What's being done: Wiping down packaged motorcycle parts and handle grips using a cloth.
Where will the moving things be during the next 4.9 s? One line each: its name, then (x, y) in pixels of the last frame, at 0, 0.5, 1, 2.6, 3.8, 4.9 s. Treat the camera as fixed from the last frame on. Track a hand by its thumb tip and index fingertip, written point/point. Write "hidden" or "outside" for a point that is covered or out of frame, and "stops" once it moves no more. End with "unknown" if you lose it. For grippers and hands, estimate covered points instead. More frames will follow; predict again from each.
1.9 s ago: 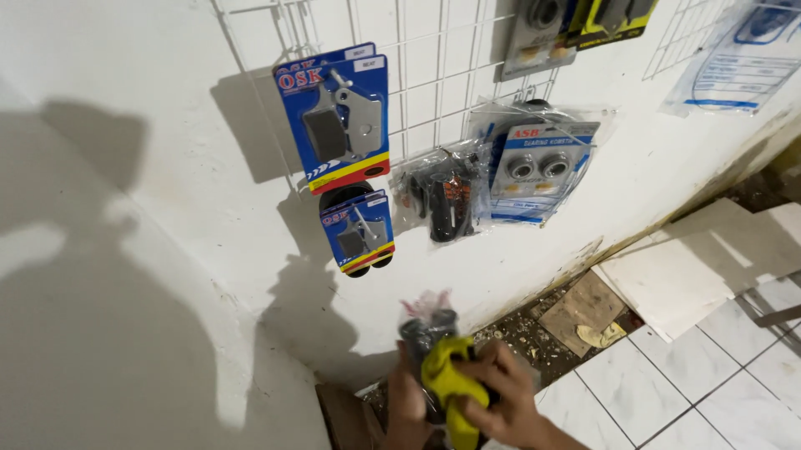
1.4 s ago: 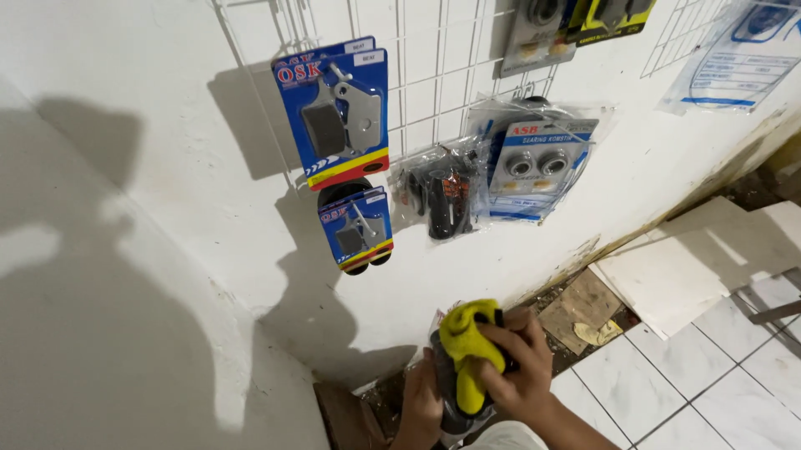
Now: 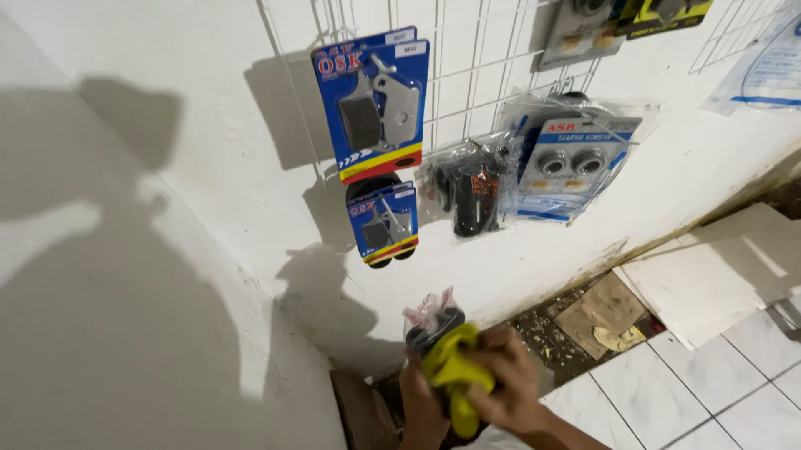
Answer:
black handle grips in clear plastic bag: (437, 349) (437, 341) (437, 335) (423, 339) (419, 344) (419, 345)
yellow cleaning cloth: (457, 371) (447, 365) (445, 372) (457, 377) (458, 403) (452, 416)
right hand: (459, 397)/(459, 364) (442, 395)/(446, 364) (443, 402)/(442, 371) (462, 400)/(453, 376) (470, 405)/(465, 374) (466, 433)/(456, 413)

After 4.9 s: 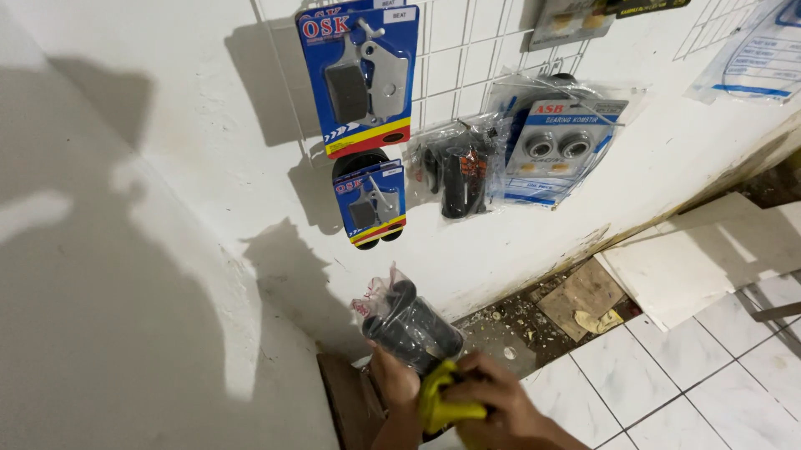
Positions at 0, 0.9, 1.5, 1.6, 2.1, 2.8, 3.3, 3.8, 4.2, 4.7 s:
black handle grips in clear plastic bag: (412, 331) (439, 335) (428, 332) (430, 332) (404, 313) (395, 298) (410, 320) (401, 316) (398, 310) (360, 292)
yellow cleaning cloth: (446, 400) (503, 369) (463, 392) (449, 382) (436, 367) (427, 344) (444, 292) (441, 295) (440, 288) (398, 273)
left hand: (372, 342)/(392, 322) (430, 326)/(443, 316) (435, 340)/(429, 320) (437, 340)/(428, 319) (414, 316)/(406, 300) (402, 304)/(397, 292) (413, 311)/(407, 287) (398, 304)/(390, 287) (396, 303)/(390, 285) (358, 290)/(348, 267)
right hand: (460, 416)/(450, 397) (509, 364)/(500, 336) (483, 406)/(470, 383) (465, 404)/(454, 384) (455, 379)/(441, 357) (451, 358)/(432, 339) (445, 302)/(451, 284) (444, 302)/(444, 286) (444, 296)/(443, 278) (400, 279)/(403, 262)

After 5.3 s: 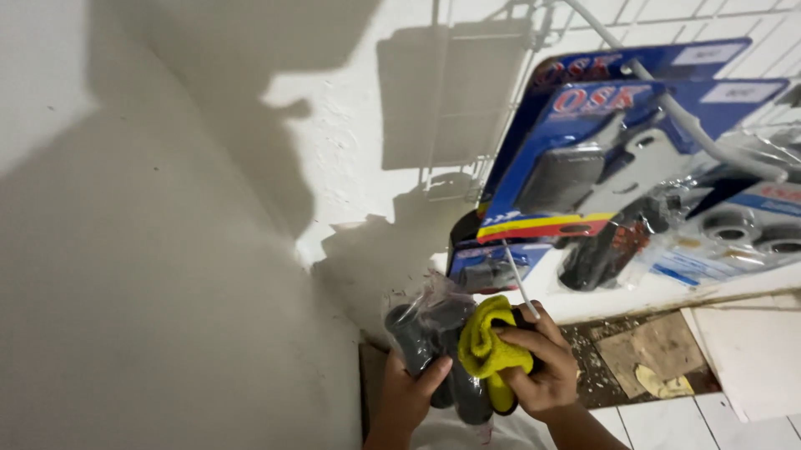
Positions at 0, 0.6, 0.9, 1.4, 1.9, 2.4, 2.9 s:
black handle grips in clear plastic bag: (441, 354) (473, 371) (455, 351) (486, 399) (490, 411) (490, 405) (508, 442)
yellow cleaning cloth: (492, 347) (527, 381) (518, 405) (543, 430) (561, 419) outside outside
left hand: (447, 359)/(437, 327) (478, 376)/(472, 345) (463, 360)/(459, 336) (489, 403)/(481, 376) (477, 422)/(472, 378) (474, 417)/(482, 393) (480, 435)/(526, 439)
right hand: (507, 364)/(504, 334) (538, 397)/(542, 364) (533, 419)/(523, 383) outside/(543, 427) (566, 438)/(558, 403) outside outside

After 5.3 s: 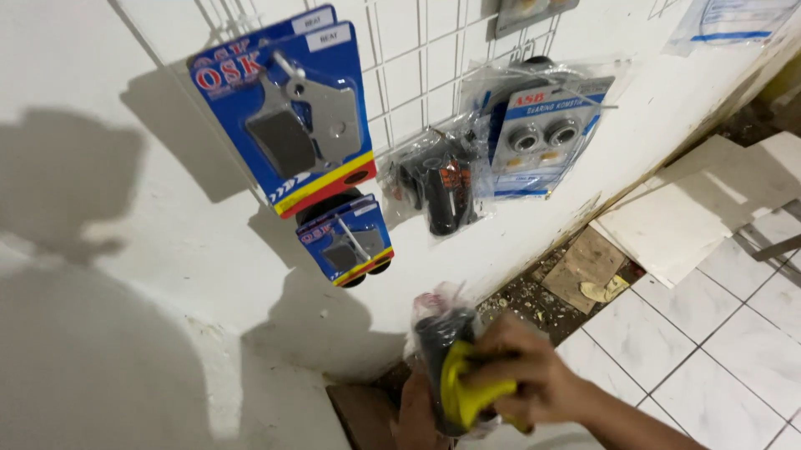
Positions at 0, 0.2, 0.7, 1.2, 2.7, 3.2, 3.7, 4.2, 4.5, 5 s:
black handle grips in clear plastic bag: (448, 363) (457, 375) (450, 364) (457, 367) (460, 372) (470, 382) (485, 387) (482, 386) (451, 374) (453, 372)
yellow cleaning cloth: (474, 385) (479, 352) (480, 419) (490, 426) (502, 432) (506, 411) (518, 396) (517, 365) (498, 430) (498, 438)
left hand: (425, 395)/(446, 382) (427, 369)/(451, 355) (422, 370)/(457, 358) (442, 384)/(468, 365) (439, 377)/(471, 363) (449, 383)/(482, 368) (453, 380)/(487, 367) (449, 380)/(473, 373) (430, 371)/(456, 363) (441, 379)/(467, 367)
right hand: (488, 417)/(470, 396) (498, 368)/(481, 341) (496, 434)/(481, 422) (514, 439)/(493, 421) (530, 443)/(509, 414) (527, 423)/(513, 386) (538, 405)/(526, 370) (535, 384)/(525, 351) (516, 449)/(496, 427) outside/(498, 432)

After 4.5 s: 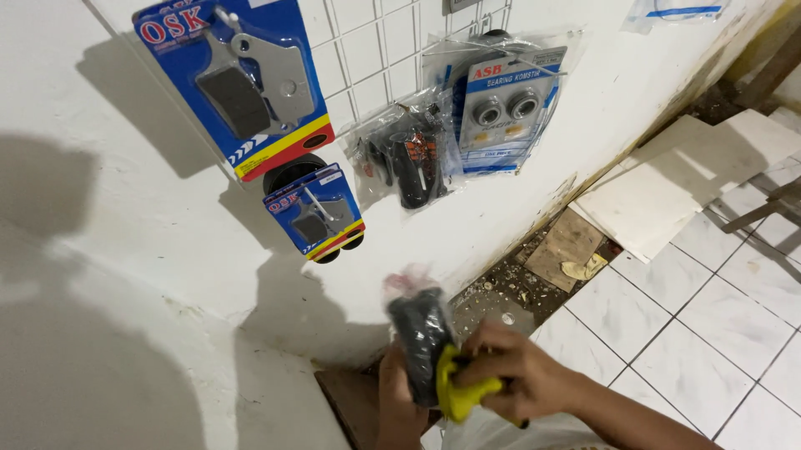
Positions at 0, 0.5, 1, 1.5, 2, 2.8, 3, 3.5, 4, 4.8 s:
black handle grips in clear plastic bag: (423, 341) (423, 337) (425, 340) (430, 335) (443, 347) (416, 331) (426, 337) (422, 332) (417, 335) (432, 347)
yellow cleaning cloth: (463, 386) (463, 394) (462, 395) (459, 405) (474, 320) (453, 385) (461, 383) (454, 388) (454, 408) (464, 338)
left hand: (403, 339)/(428, 332) (411, 345)/(437, 333) (417, 348)/(439, 325) (412, 345)/(439, 328) (431, 353)/(435, 327) (413, 352)/(419, 327) (415, 351)/(416, 330) (427, 348)/(419, 324) (418, 350)/(414, 332) (429, 356)/(423, 342)
right hand: (480, 403)/(461, 384) (485, 405)/(463, 388) (483, 406)/(462, 388) (484, 422)/(460, 410) (491, 341)/(476, 312) (478, 392)/(461, 371) (478, 399)/(462, 386) (477, 402)/(454, 392) (473, 416)/(457, 402) (473, 371)/(460, 349)

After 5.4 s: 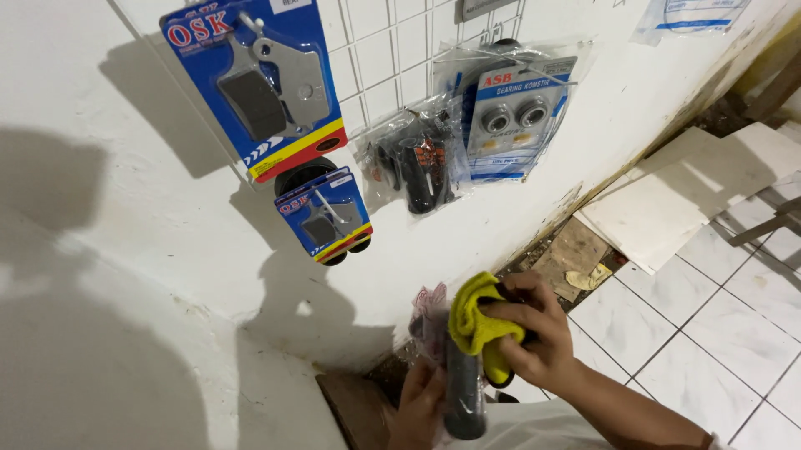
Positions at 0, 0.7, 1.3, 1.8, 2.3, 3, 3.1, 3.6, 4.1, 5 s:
black handle grips in clear plastic bag: (453, 365) (457, 368) (431, 345) (434, 344) (424, 345) (400, 338) (398, 336) (403, 338) (426, 355) (440, 351)
yellow cleaning cloth: (482, 323) (467, 340) (470, 389) (469, 374) (459, 394) (463, 398) (460, 393) (466, 405) (476, 369) (475, 388)
left hand: (439, 368)/(444, 348) (439, 364)/(453, 350) (418, 357)/(425, 333) (420, 366)/(430, 352) (400, 358)/(421, 344) (406, 358)/(415, 346) (408, 357)/(419, 345) (419, 356)/(416, 340) (435, 370)/(430, 350) (428, 362)/(413, 338)
right hand: (496, 346)/(485, 320) (482, 360)/(470, 335) (498, 402)/(471, 382) (489, 383)/(474, 360) (483, 401)/(465, 377) (489, 405)/(465, 389) (484, 405)/(462, 386) (497, 404)/(472, 388) (500, 376)/(481, 352) (494, 398)/(471, 378)

